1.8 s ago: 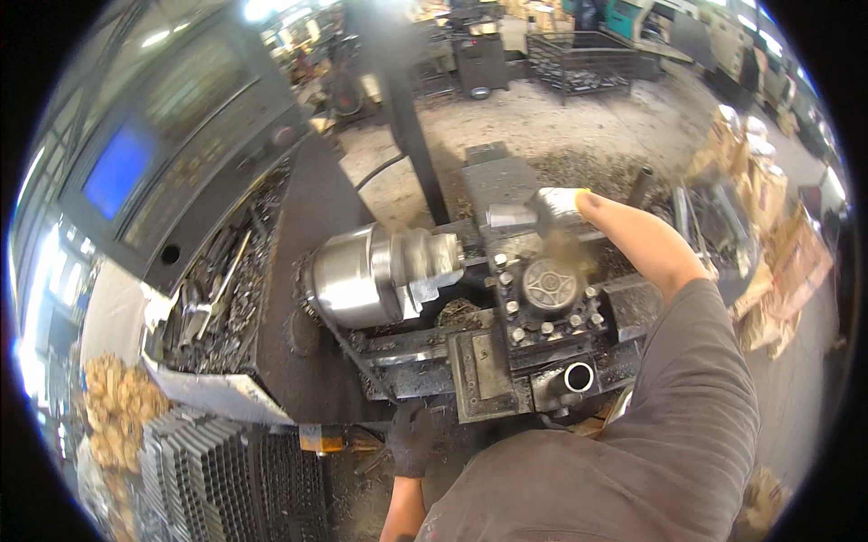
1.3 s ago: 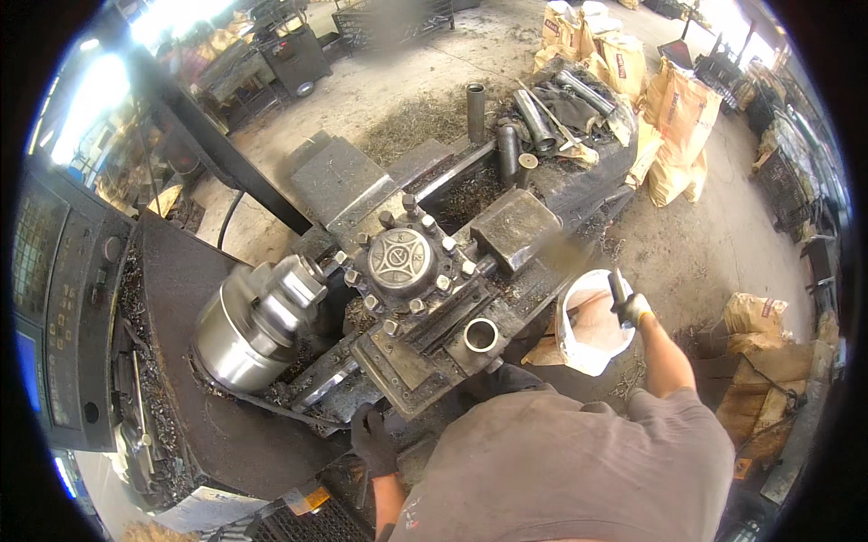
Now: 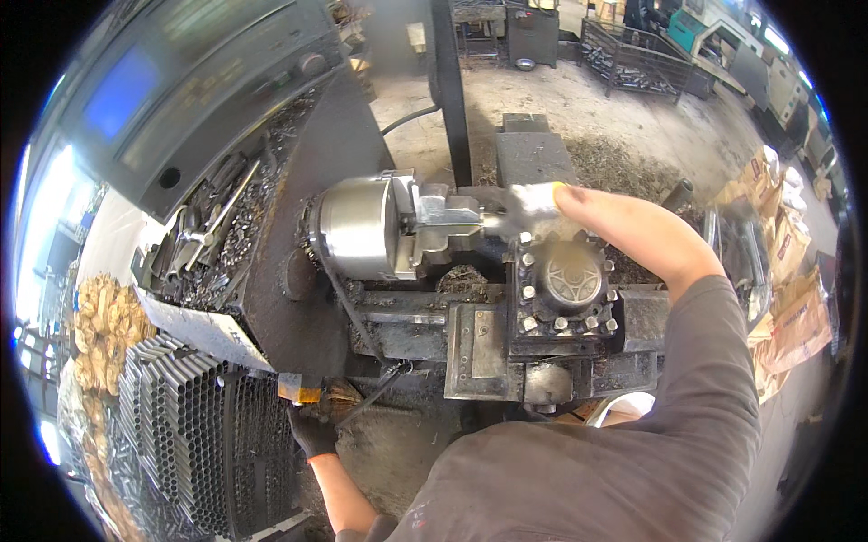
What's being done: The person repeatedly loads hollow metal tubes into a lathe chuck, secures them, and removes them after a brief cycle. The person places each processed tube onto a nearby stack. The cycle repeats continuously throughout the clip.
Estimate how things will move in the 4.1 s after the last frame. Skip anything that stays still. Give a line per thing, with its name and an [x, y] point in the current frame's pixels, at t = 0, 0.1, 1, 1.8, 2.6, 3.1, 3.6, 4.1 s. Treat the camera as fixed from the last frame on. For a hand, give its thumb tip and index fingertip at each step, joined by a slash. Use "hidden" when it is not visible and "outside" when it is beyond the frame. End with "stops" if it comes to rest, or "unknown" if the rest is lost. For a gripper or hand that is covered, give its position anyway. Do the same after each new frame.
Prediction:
hollow steel tube: [491, 220] [462, 209] [478, 222] hidden hidden hidden hidden hidden
left hand: [288, 406]/[307, 404] [297, 403]/[306, 402] [306, 123]/[286, 100] outside outside outside outside outside
right hand: [504, 226]/[501, 218] [472, 218]/[464, 205] [589, 363]/[580, 347] [432, 420]/[434, 415] [328, 479]/[330, 475] [357, 505]/[361, 501] outside unknown

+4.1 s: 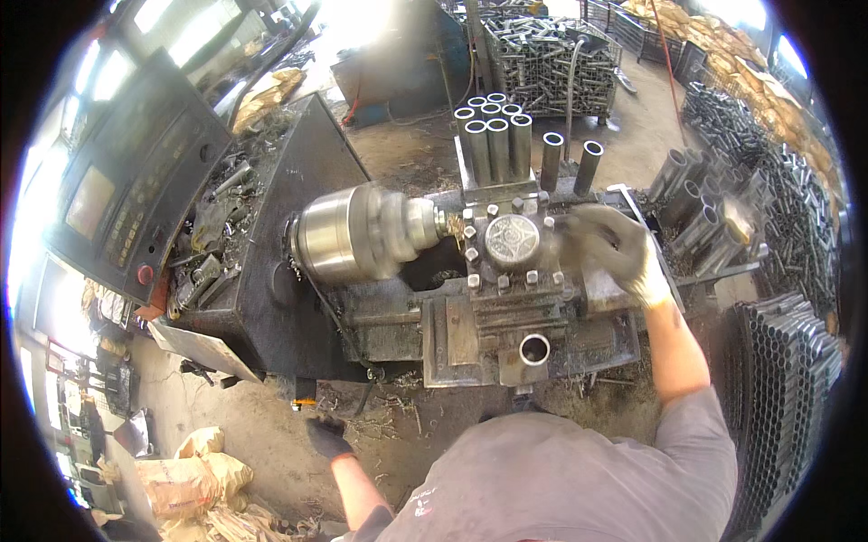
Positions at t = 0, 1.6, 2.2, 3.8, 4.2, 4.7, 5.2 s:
hollow steel tube: [445, 221] [445, 221] [456, 224] [509, 217] [509, 217] [509, 217] hidden
hollow steel tube: [530, 355] [530, 355] [530, 355] [533, 380] [522, 193] [494, 178] [493, 188]
left hand: [311, 419]/[324, 418] [421, 468]/[414, 461] [426, 460]/[422, 456] [351, 311]/[323, 302] [363, 326]/[336, 318] [406, 268]/[396, 260] [398, 270]/[396, 279]
right hand: [586, 240]/[579, 207] [471, 225]/[479, 222] [478, 231]/[467, 228] [548, 384]/[533, 353] [547, 210]/[550, 175] [526, 192]/[531, 174] [528, 197]/[531, 180]

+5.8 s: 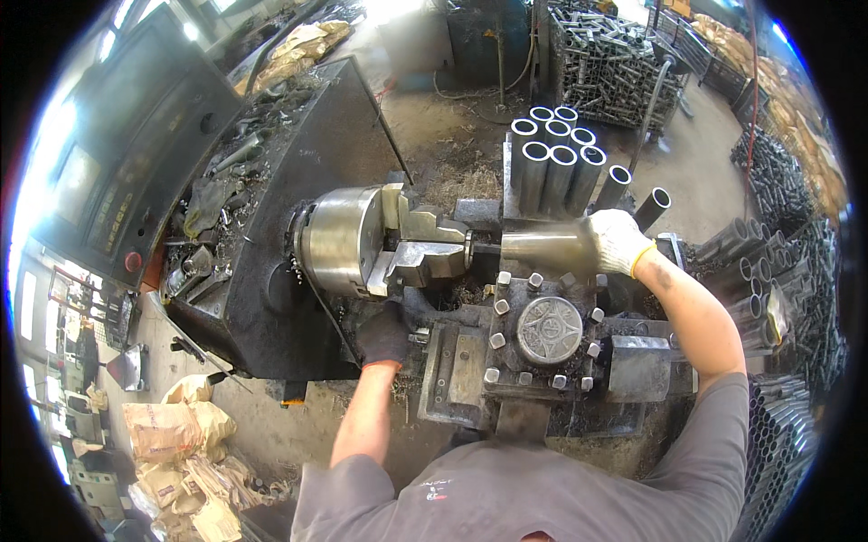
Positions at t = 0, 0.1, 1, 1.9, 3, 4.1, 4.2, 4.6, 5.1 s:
hollow steel tube: hidden hidden hidden [714, 255] outside outside stops
hollow steel tube: [548, 241] [548, 247] [489, 246] [479, 241] hidden hidden hidden hidden hidden
left hand: [391, 311]/[383, 306] [373, 342]/[366, 340] [271, 407]/[288, 409] [171, 216]/[145, 201] outside outside outside outside outside
right hand: [580, 265]/[587, 242] [579, 265]/[587, 242] [494, 247]/[491, 241] [700, 257]/[709, 228] outside outside unknown

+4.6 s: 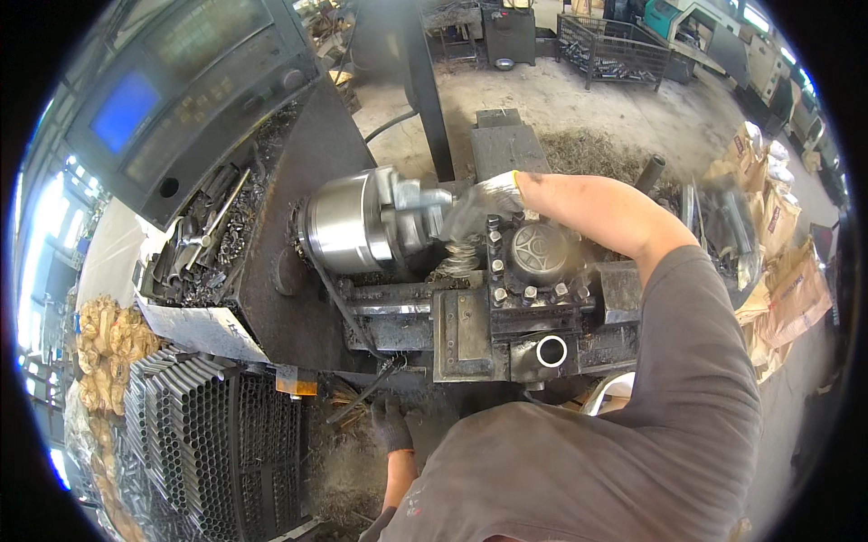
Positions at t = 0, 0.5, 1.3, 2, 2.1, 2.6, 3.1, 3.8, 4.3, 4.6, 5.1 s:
hollow steel tube: [441, 214] [441, 214] [481, 206] [684, 343] [671, 398] hidden hidden hidden hidden hidden hidden
hollow steel tube: [542, 355] [542, 355] [542, 355] [542, 355] [542, 355] [537, 354] [496, 203] [459, 204] [459, 204] [459, 204] hidden
left hand: [391, 397]/[392, 396] [386, 413]/[388, 412] [466, 234]/[465, 195] [419, 241]/[406, 197] [372, 241]/[356, 194] [361, 215]/[359, 169] [318, 381]/[331, 373] [287, 404]/[288, 407] [272, 124]/[240, 92] [328, 201]/[304, 178] outside
right hand: [465, 236]/[451, 234] [572, 187]/[577, 189] [495, 213]/[502, 211] [666, 369]/[672, 369] [654, 406]/[656, 413] [528, 370]/[527, 340] [540, 203]/[541, 195] [503, 198]/[485, 159] [591, 331]/[581, 310] [549, 371]/[535, 354] [410, 457]/[404, 449]

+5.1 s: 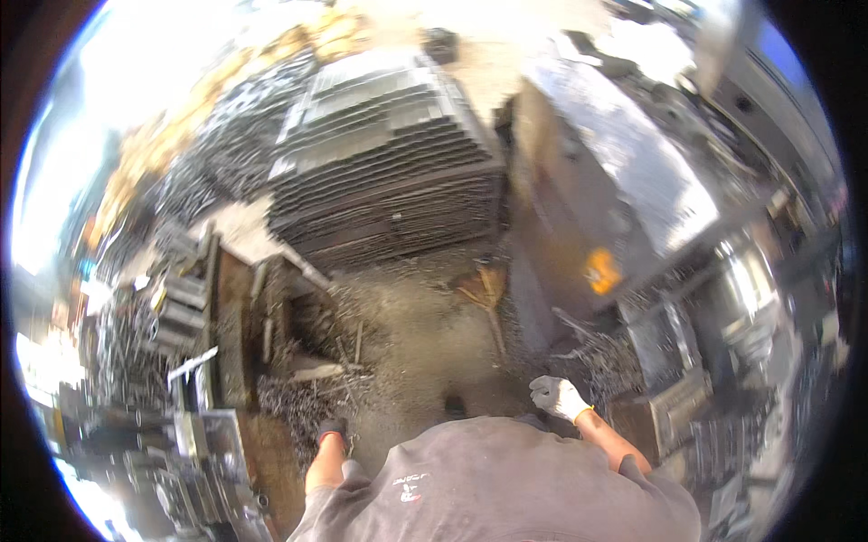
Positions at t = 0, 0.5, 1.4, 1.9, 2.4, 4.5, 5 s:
hollow steel tube: hidden hidden [395, 120] [285, 343] [266, 466] [211, 495] [211, 495]
hollow steel tube: hidden hidden [383, 127] [289, 351] [266, 489] [216, 533] [216, 533]
left hand: [345, 419]/[338, 422] [390, 466]/[386, 461] [335, 328]/[341, 332] [271, 365]/[289, 348] [282, 464]/[275, 464] outside outside
right hand: [534, 396]/[534, 385] [413, 218]/[406, 228] [403, 128]/[406, 132] [331, 347]/[324, 350] [294, 459]/[284, 457] [98, 481]/[93, 479] [199, 509]/[195, 500]

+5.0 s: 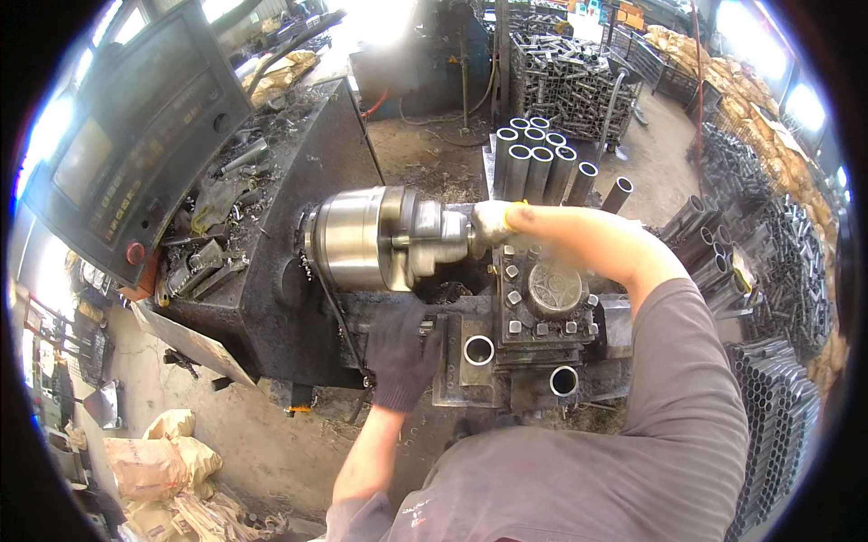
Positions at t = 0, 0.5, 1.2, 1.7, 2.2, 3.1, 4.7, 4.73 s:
hollow steel tube: [473, 226] [522, 239] hidden hidden hidden hidden [634, 408] [623, 429]
hollow steel tube: [557, 383] [557, 383] [557, 383] [587, 342] [502, 240] [489, 242] [479, 271] [479, 271]
left hand: [433, 335]/[422, 310] [475, 233]/[472, 212] [437, 279]/[438, 273] [375, 408]/[365, 415] [293, 417]/[303, 418] [272, 419]/[288, 428] [219, 249]/[189, 223] [247, 271]/[220, 243]
right hand: [479, 255]/[490, 246] [549, 246]/[544, 238] [595, 387]/[583, 354] [602, 323]/[608, 293] [533, 252]/[536, 239] [508, 259]/[511, 247] [626, 392]/[636, 356] [608, 423]/[614, 395]

